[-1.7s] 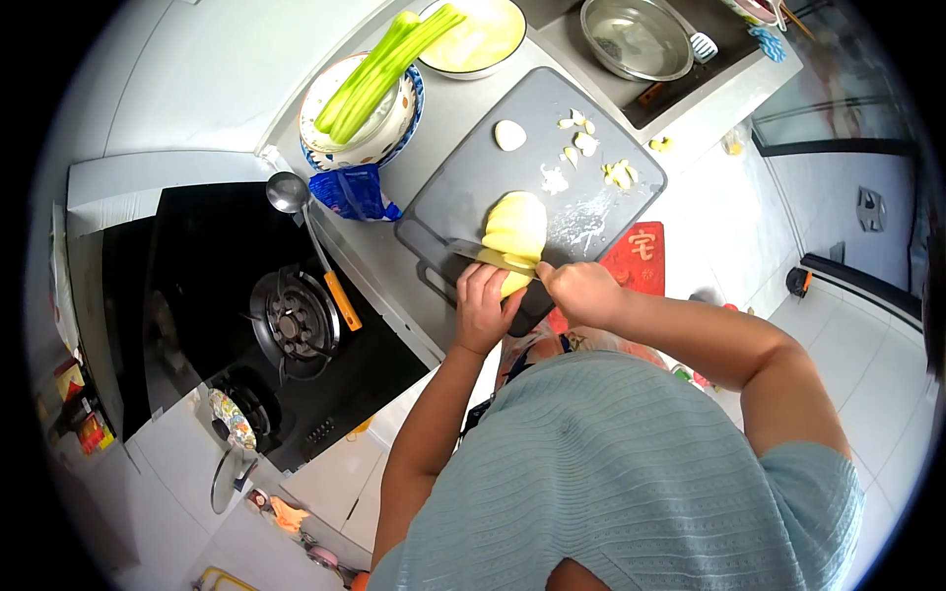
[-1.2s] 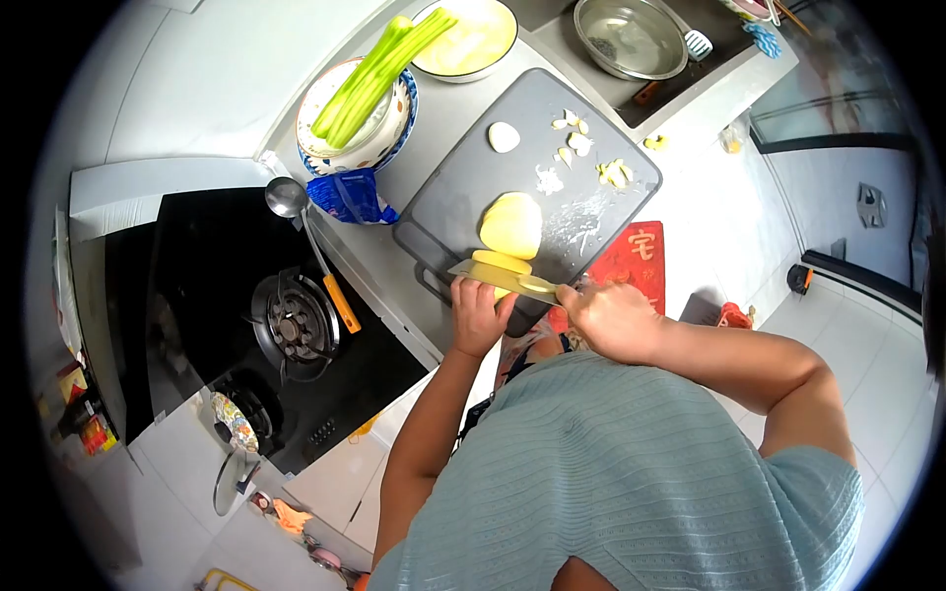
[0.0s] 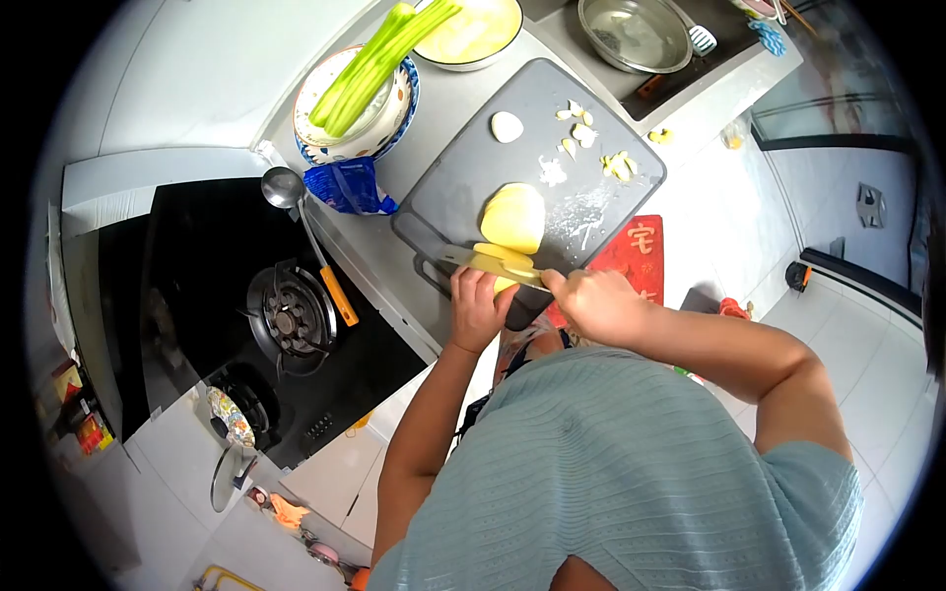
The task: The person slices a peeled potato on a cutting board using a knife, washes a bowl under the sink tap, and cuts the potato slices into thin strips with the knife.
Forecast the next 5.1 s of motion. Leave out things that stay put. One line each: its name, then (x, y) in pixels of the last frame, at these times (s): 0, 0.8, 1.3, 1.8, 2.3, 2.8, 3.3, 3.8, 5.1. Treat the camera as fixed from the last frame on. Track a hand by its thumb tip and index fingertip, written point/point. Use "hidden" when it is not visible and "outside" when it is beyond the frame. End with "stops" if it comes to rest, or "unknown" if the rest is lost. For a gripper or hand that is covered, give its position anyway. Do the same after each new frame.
cleaver with black handle: (498, 267) (495, 257) (512, 278) (499, 268) (503, 266) (546, 278) (563, 268) (577, 277) (578, 213)
peeled potato chunk: (503, 282) (505, 277) (498, 285) (500, 282) (501, 279) (427, 227) (433, 205) stops
left hand: (511, 287)/(496, 270) (515, 285)/(500, 265) (509, 288)/(496, 276) (513, 287)/(496, 269) (510, 291)/(488, 262) (444, 240)/(413, 214) (457, 223)/(422, 186) (547, 292)/(535, 248) (524, 247)/(503, 187)
right hand: (573, 309)/(554, 276) (557, 292)/(544, 269) (586, 316)/(572, 291) (566, 306)/(553, 284) (561, 299)/(553, 273) (618, 295)/(598, 263) (633, 283)/(614, 248) (610, 303)/(588, 276) (622, 274)/(617, 255)

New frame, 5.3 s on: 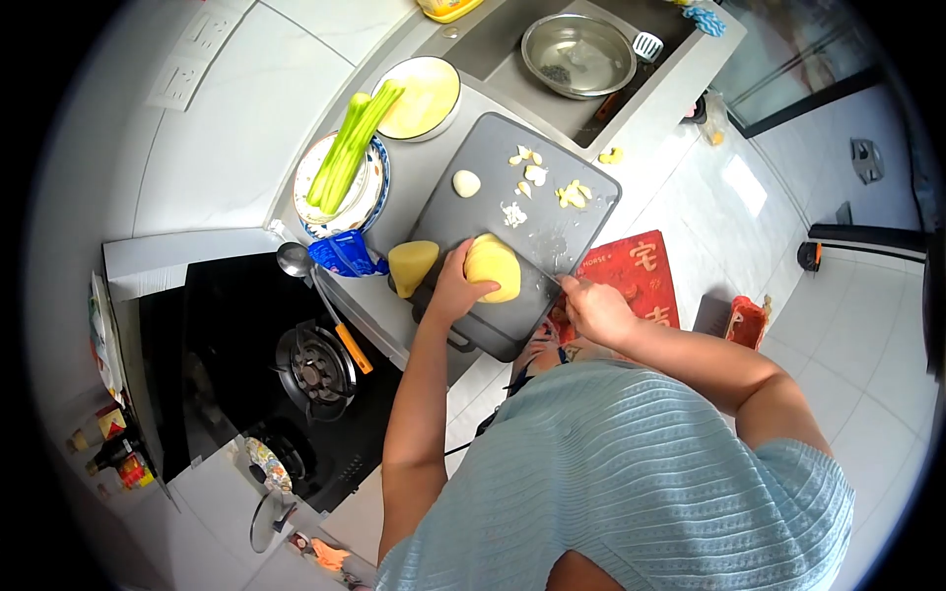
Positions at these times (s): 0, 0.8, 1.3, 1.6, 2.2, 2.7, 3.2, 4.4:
cleaver with black handle: (529, 262) (502, 263) (501, 269) (500, 267) (502, 268) (503, 269) (496, 269) (495, 269)
left hand: (496, 286)/(472, 240) (510, 290)/(495, 265) (508, 286)/(494, 273) (508, 287)/(492, 265) (507, 285)/(491, 262) (508, 284)/(492, 266) stops
right hand: (572, 303)/(565, 282) (553, 292)/(541, 267) (565, 305)/(541, 273) (558, 300)/(542, 279) (562, 301)/(548, 283) (565, 302)/(554, 288) (560, 298)/(549, 283) (557, 301)/(547, 287)

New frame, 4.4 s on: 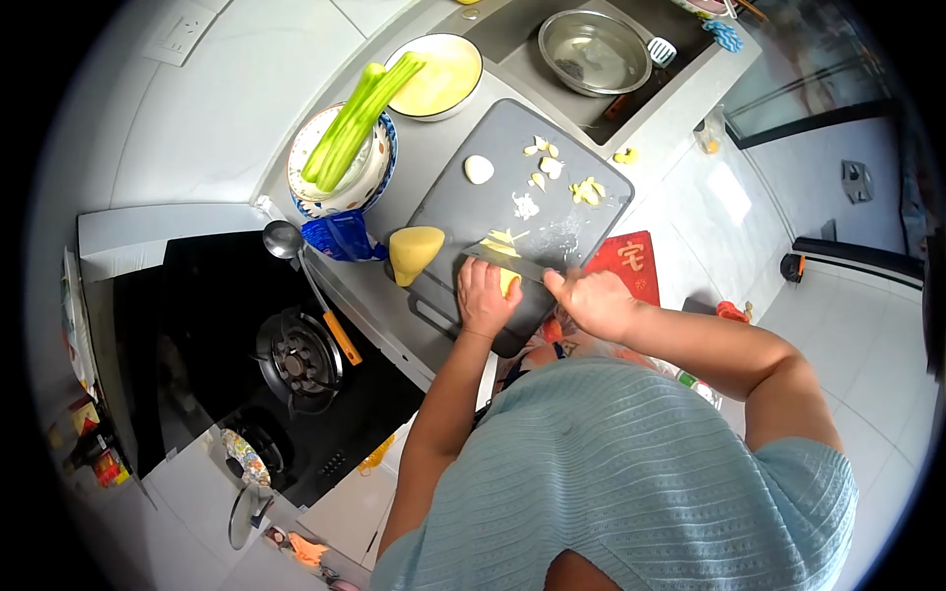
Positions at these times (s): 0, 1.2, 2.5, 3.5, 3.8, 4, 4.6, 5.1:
cleaver with black handle: (508, 262) (506, 262) (519, 258) (544, 269) (546, 251) (545, 254) (529, 266) (533, 279)
blue plastic packet: (341, 236) (341, 236) (341, 236) (341, 236) (341, 236) (341, 257) (230, 185) (262, 207)
left hand: (515, 278)/(498, 263) (514, 278)/(499, 256) (481, 255)/(458, 231) (468, 216)/(465, 214) (318, 222)/(308, 209) (322, 248)/(320, 242) (204, 188)/(202, 190) (296, 171)/(276, 156)
right hand: (572, 298)/(562, 283) (567, 298)/(555, 280) (583, 285)/(544, 254) (613, 293)/(580, 272) (621, 298)/(595, 273) (618, 297)/(592, 272) (602, 316)/(575, 290) (597, 339)/(577, 309)

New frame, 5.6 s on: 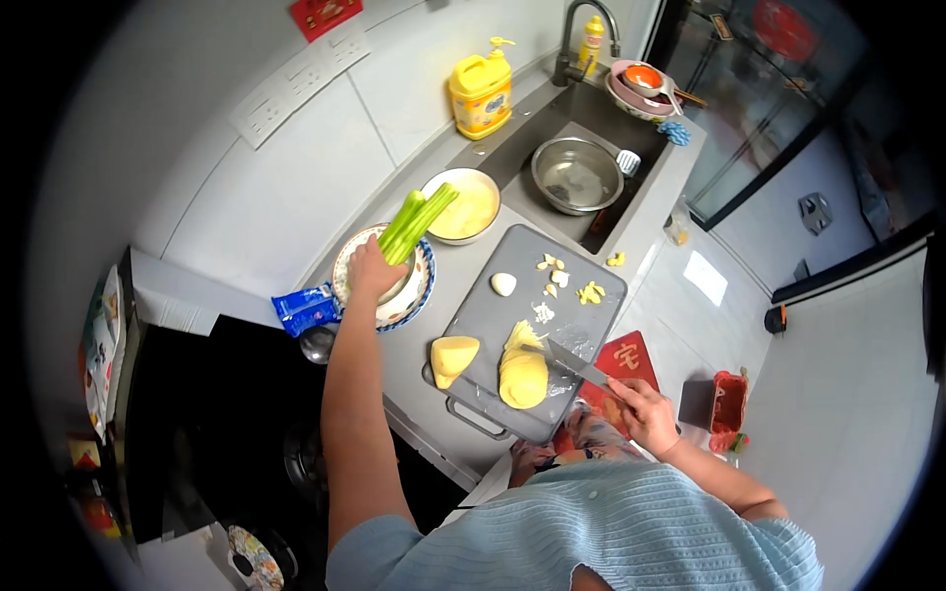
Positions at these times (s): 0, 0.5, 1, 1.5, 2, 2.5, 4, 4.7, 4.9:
cleaver with black handle: (572, 359) (591, 346) (618, 301) (637, 287) (652, 286) (643, 294) (686, 204) (660, 122) (619, 101)
bunch of green celtuce stalks: (414, 225) (404, 236) (408, 226) (427, 179) (456, 181) (454, 192) stops
white floral bowl with brown rim: (378, 276) (378, 276) (378, 276) (378, 276) (378, 276) (368, 275) (573, 216) (608, 149) (601, 133)
left hand: (403, 267)/(372, 232) (375, 275)/(349, 267) (400, 270)/(375, 238) (445, 209)/(407, 187) (484, 196)/(437, 186) (357, 304)/(348, 313) (566, 227)/(565, 232) (608, 154)/(609, 162) (604, 131)/(606, 141)
right hand: (624, 408)/(613, 382) (640, 388)/(629, 364) (668, 339)/(654, 316) (679, 320)/(667, 296) (687, 317)/(673, 296) (675, 320)/(660, 299) (703, 230)/(693, 208) (673, 115)/(649, 102) (637, 87)/(613, 80)

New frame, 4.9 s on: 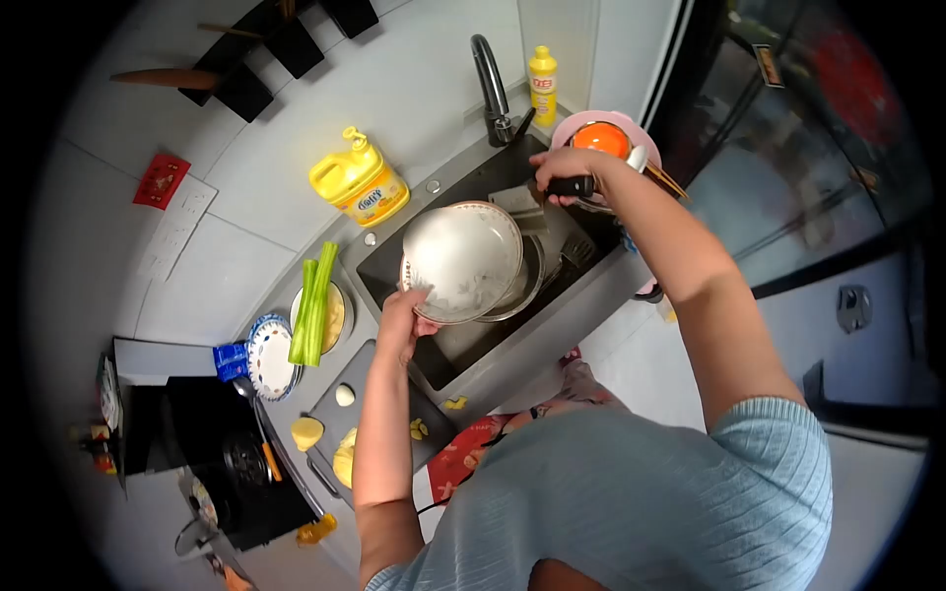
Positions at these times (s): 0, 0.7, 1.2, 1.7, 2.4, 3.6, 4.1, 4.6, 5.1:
cleaver with black handle: (516, 202) (515, 127) (520, 139) (508, 126) (512, 115) (572, 258) (574, 331) (586, 350) (575, 325)
white floral bowl with brown rim: (461, 262) (506, 195) (506, 199) (509, 219) (502, 230) (459, 279) (460, 296) (442, 299) (424, 303)
left hand: (423, 287)/(435, 293) (474, 218)/(481, 226) (477, 220)/(482, 227) (474, 232)/(482, 247) (473, 253)/(479, 261) (430, 303)/(437, 306) (429, 318)/(440, 321) (408, 310)/(401, 312) (392, 330)/(386, 330)
right hand: (540, 186)/(529, 160) (527, 129)/(531, 133) (536, 133)/(532, 134) (513, 122)/(521, 132) (507, 106)/(513, 106) (599, 295)/(593, 253) (590, 382)/(597, 333) (606, 409)/(611, 360) (616, 374)/(606, 328)

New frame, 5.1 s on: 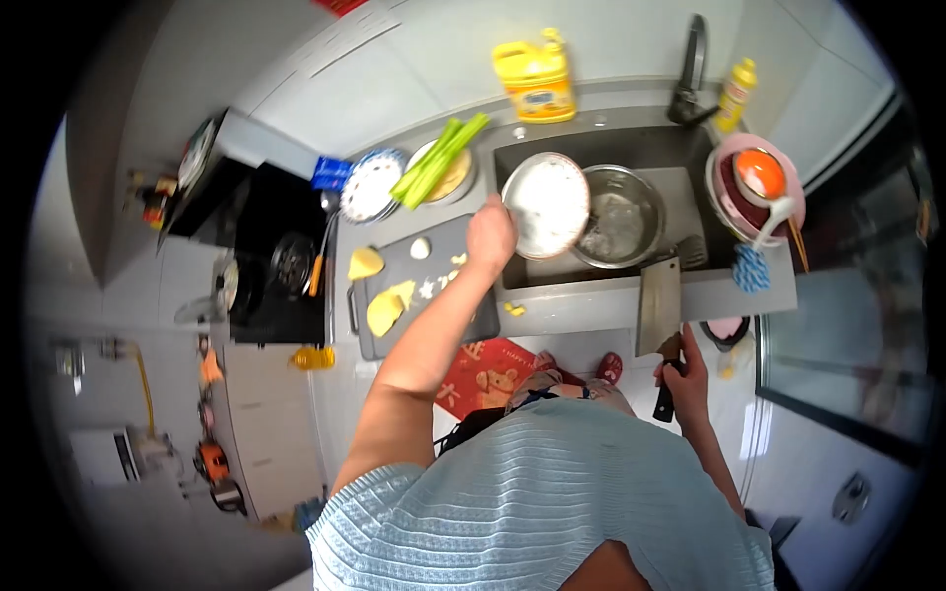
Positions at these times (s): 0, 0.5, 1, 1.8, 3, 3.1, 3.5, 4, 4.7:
cleaver with black handle: (659, 306) (559, 292) (434, 317) (424, 322) (382, 321) (383, 320) (386, 318) (374, 318) (375, 317)
white floral bowl with brown rim: (545, 205) (364, 272) (320, 310) (323, 303) stops
left hand: (503, 212)/(498, 209) (357, 299)/(368, 296) (323, 331)/(330, 328) (397, 313)/(385, 288) (387, 334)/(377, 312) stops
right hand: (666, 372)/(682, 327) (578, 361)/(593, 316) (436, 371)/(446, 354) (436, 374)/(442, 359) (400, 366)/(398, 344) (402, 365)/(400, 343) (399, 358)/(402, 347) (388, 366)/(390, 356) (390, 363)/(392, 353)

